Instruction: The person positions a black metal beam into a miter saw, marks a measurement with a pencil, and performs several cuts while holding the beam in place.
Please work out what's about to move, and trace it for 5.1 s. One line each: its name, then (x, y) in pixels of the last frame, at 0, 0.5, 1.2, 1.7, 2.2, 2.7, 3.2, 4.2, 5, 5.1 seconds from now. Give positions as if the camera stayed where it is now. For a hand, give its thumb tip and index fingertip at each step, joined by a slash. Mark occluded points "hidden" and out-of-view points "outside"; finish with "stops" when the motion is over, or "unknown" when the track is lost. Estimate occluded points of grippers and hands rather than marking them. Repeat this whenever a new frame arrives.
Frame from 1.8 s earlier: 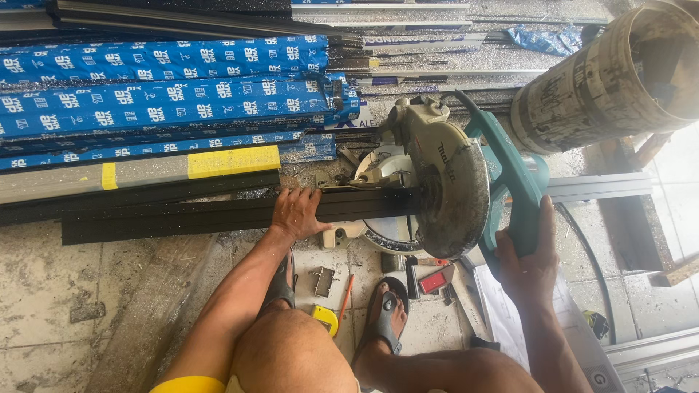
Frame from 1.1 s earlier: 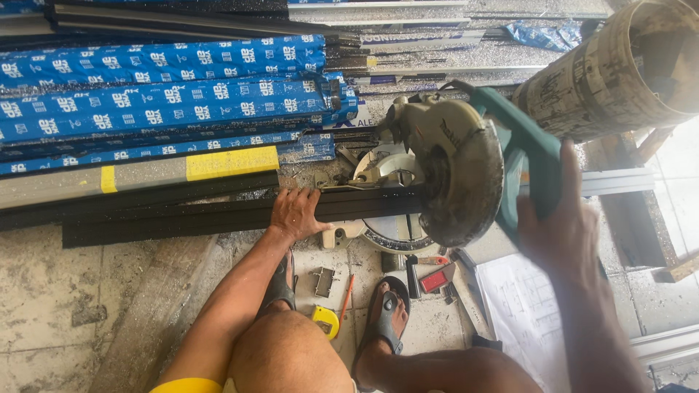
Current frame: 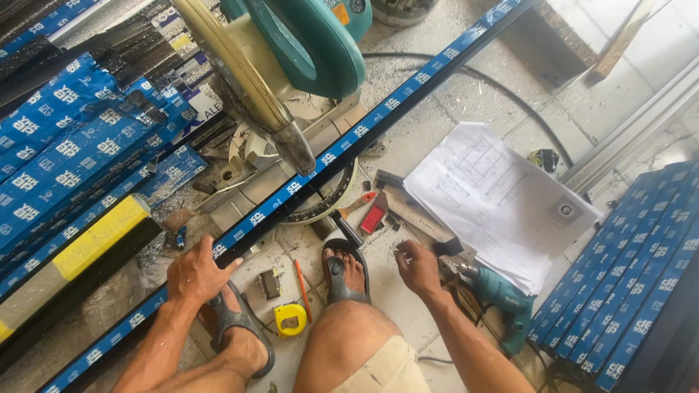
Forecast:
long black metal beam: (286, 194) (306, 186) (289, 201) (275, 215) (270, 219) (269, 222) (269, 218) (252, 215) (270, 224) (269, 223)
pliers with yellow and black handles: (463, 295) (463, 295) (441, 285) (322, 230) (309, 221) (310, 221) (308, 218) (330, 242) (297, 228) (297, 232)
left hand: (237, 265)/(212, 251) (249, 270)/(216, 247) (244, 260)/(219, 240) (244, 263)/(216, 269) (241, 265)/(214, 269) (246, 268)/(224, 271) (243, 270)/(229, 262) (236, 262)/(208, 266) (247, 269)/(232, 263) (245, 270)/(229, 264)
right hand: (397, 253)/(397, 248) (432, 294)/(440, 284) (446, 296)/(446, 305) (343, 252)/(341, 255) (332, 246)/(327, 244) (327, 246)/(331, 247) (326, 242)/(327, 243) (346, 275)/(341, 263) (323, 253)/(319, 253) (318, 259)/(322, 259)

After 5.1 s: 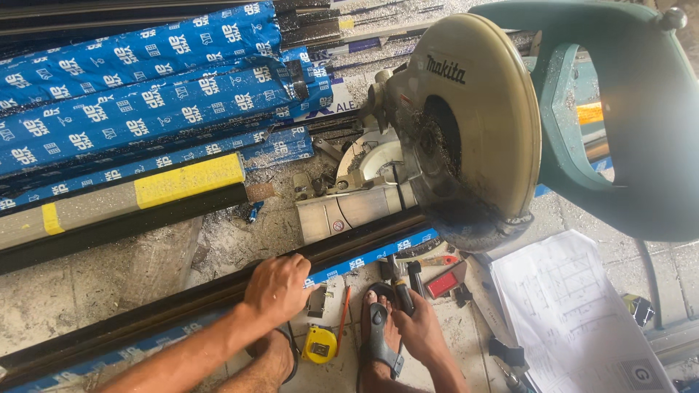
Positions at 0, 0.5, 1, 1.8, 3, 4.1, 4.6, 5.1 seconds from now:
long black metal beam: (358, 249) (363, 248) (366, 247) (306, 249) (294, 251) (297, 251) (298, 250) (304, 249)
pliers with yellow and black handles: (400, 286) (403, 290) (404, 289) (464, 326) (446, 340) stops
small metal profile offcut: (317, 301) (317, 301) (317, 301) (317, 301) (334, 244) stops
left hand: (315, 285)/(303, 271) (310, 283)/(304, 277) (315, 286)/(295, 273) (248, 248)/(245, 244) (327, 271)/(317, 216) stops
right hand: (395, 314)/(398, 315) (401, 318)/(403, 317) (404, 313)/(400, 313) (452, 335)/(477, 326) (342, 267)/(332, 217) (348, 238)/(343, 231) (345, 236)/(342, 231) (382, 259)/(370, 216)

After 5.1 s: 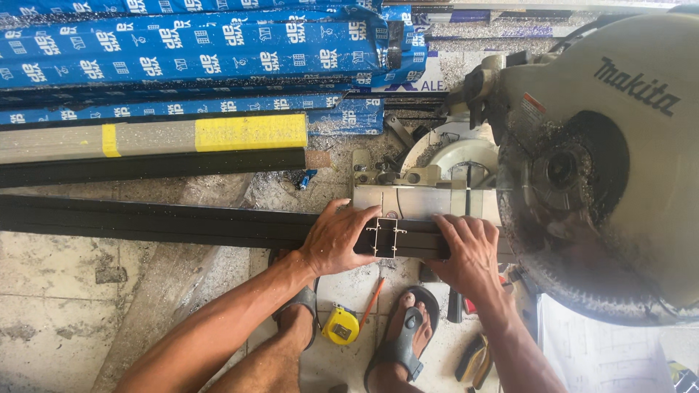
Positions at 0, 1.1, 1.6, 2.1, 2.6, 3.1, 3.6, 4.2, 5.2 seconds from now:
long black metal beam: (355, 234) (361, 234) (363, 235) (362, 230) (371, 221) (359, 208) (380, 205) (373, 206) (365, 206)
Makita miter saw with teal handle: (606, 166) (606, 166) (606, 166) (606, 166) (606, 166) (606, 166) (654, 167) (609, 210) (571, 220)
small metal profile offcut: (384, 237) (382, 259) (382, 258) (383, 242) (354, 293) (330, 283) stops
left hand: (372, 257)/(381, 208) (371, 260)/(378, 230) (371, 257)/(379, 228) (371, 254)/(381, 210) (351, 311)/(371, 275) (307, 234)/(313, 189) (344, 229)/(348, 186) (358, 231)/(354, 178) (351, 232)/(350, 184)
right hand: (434, 264)/(435, 216) (423, 255)/(436, 225) (427, 253)/(436, 224) (432, 260)/(433, 214) (449, 247)/(484, 202) outside outside outside (648, 368)/outside

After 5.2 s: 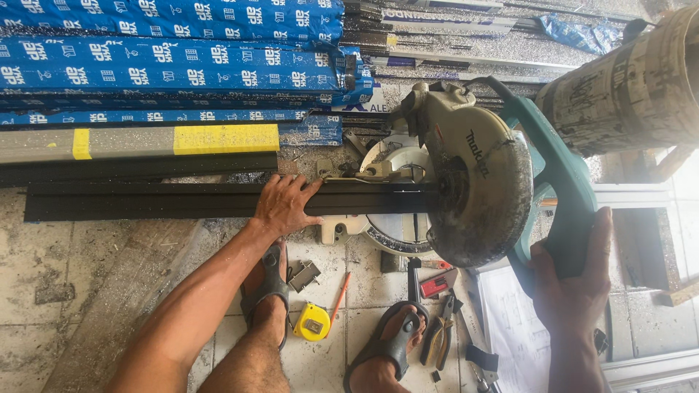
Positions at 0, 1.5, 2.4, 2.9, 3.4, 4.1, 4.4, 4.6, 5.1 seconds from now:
right hand: (541, 253)/(610, 211) (532, 259)/(599, 224) (526, 261)/(587, 226) (524, 262)/(588, 229) (524, 262)/(585, 228) (525, 261)/(587, 227) (527, 262)/(583, 226) (526, 261)/(591, 229) (526, 261)/(585, 226)

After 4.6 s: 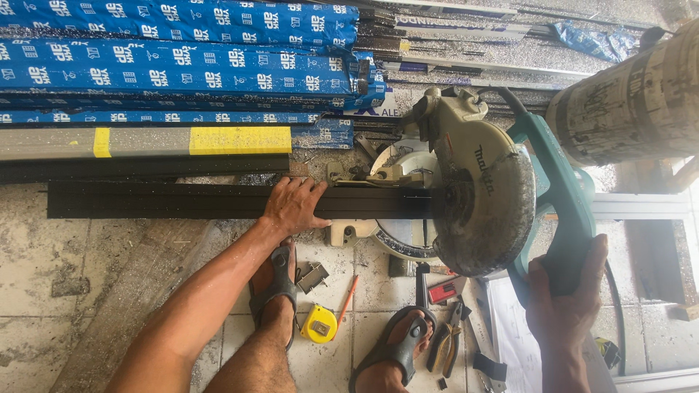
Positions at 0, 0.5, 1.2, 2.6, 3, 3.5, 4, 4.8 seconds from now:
long black metal beam: (349, 203) (353, 203) (360, 202) (367, 203) (370, 203) stops
left hand: (329, 224)/(323, 183) (331, 225)/(325, 178) (335, 225)/(331, 174) (346, 226)/(346, 164) (348, 228)/(349, 165) (352, 226)/(354, 165) stops

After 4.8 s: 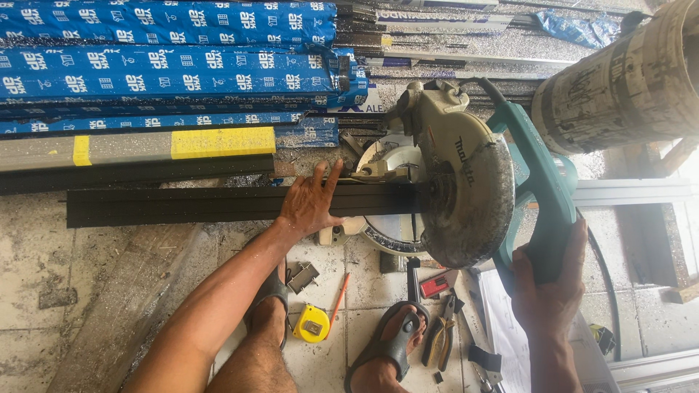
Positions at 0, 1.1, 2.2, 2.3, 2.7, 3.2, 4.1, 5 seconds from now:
long black metal beam: (362, 199) (330, 201) (340, 200) (341, 200) (344, 199) (350, 200) (359, 199) (364, 200)
left hand: (343, 225)/(339, 163) (314, 225)/(307, 163) (321, 224)/(314, 163) (321, 225)/(316, 163) (324, 224)/(319, 163) (330, 224)/(325, 162) (339, 225)/(336, 163) (346, 224)/(340, 162)

